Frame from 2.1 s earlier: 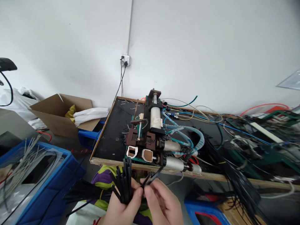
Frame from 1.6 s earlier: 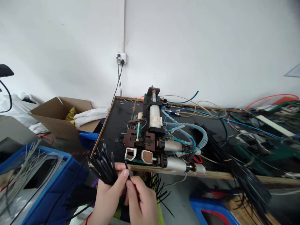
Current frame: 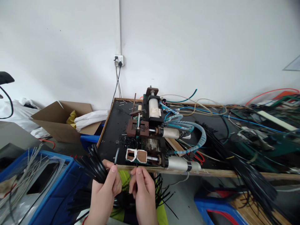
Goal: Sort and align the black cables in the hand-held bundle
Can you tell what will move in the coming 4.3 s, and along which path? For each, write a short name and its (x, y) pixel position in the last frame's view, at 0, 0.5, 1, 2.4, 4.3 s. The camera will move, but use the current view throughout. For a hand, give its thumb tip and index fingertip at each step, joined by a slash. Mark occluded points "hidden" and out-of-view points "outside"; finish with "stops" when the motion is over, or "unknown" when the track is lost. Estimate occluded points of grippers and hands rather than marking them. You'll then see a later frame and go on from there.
bundle of black cables: (97, 169) (100, 169) (113, 176) (102, 167) (117, 177)
single black cable: (137, 164) (137, 174) hidden hidden hidden
single black cable: (116, 157) (123, 161) (136, 172) (139, 161) hidden
left hand: (115, 163)/(114, 170) (118, 167)/(119, 172) (131, 177)/(130, 180) (101, 164)/(114, 163) (132, 179)/(133, 183)
right hand: (139, 166)/(130, 175) (138, 183)/(133, 187) (148, 186)/(145, 181) (137, 163)/(137, 175) (151, 188)/(147, 181)

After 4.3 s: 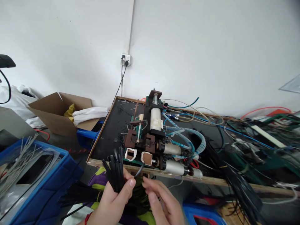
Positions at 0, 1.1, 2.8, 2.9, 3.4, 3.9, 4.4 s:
bundle of black cables: (116, 175) (101, 162) (111, 175) (111, 175) (107, 165) (99, 158) (96, 159)
single black cable: (139, 172) (139, 163) hidden hidden hidden hidden hidden
single black cable: hidden hidden (134, 170) (133, 170) (131, 169) (140, 163) (140, 163)
left hand: (132, 179)/(131, 182) (110, 160)/(116, 158) (129, 178)/(126, 182) (127, 179)/(125, 184) (128, 166)/(127, 166) (111, 156)/(113, 152) (110, 155)/(110, 156)
right hand: (150, 189)/(146, 182) (140, 165)/(135, 177) (142, 186)/(143, 202) (132, 177)/(129, 188) (135, 172)/(128, 177) (140, 169)/(134, 180) (139, 166)/(135, 173)

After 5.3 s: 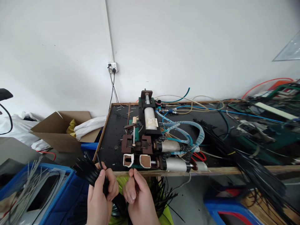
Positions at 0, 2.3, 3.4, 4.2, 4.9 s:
bundle of black cables: (92, 173) (115, 184) (99, 173) stops
single black cable: hidden (136, 177) (133, 176) (136, 166) (134, 167)
left hand: (106, 167)/(107, 169) (130, 189)/(132, 188) (116, 169)/(115, 163) (107, 168)/(112, 164) (107, 168)/(112, 164)
right hand: (135, 168)/(130, 174) (149, 188)/(145, 181) (135, 183)/(128, 197) (137, 169)/(135, 179) (135, 170)/(132, 177)

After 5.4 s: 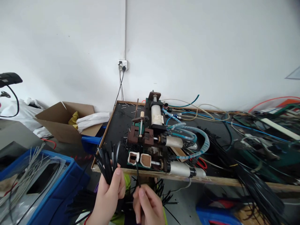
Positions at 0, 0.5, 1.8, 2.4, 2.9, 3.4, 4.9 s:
bundle of black cables: (107, 167) (118, 179) (101, 166) (100, 165) (102, 169) (119, 176) (101, 167)
single black cable: (118, 154) (140, 171) (140, 168) (137, 168) (135, 182) hidden hidden
single black cable: hidden hidden (110, 152) (108, 153) (121, 156) (137, 170) (140, 168)
left hand: (119, 166)/(119, 177) (134, 181)/(135, 184) (113, 163)/(117, 163) (111, 162)/(112, 170) (118, 165)/(117, 170) (133, 180)/(134, 181) (113, 162)/(116, 166)
right hand: (141, 185)/(134, 197) (146, 184)/(141, 181) (141, 171)/(138, 184) (139, 170)/(134, 179) (141, 191)/(133, 203) (141, 183)/(137, 178) (143, 172)/(140, 183)

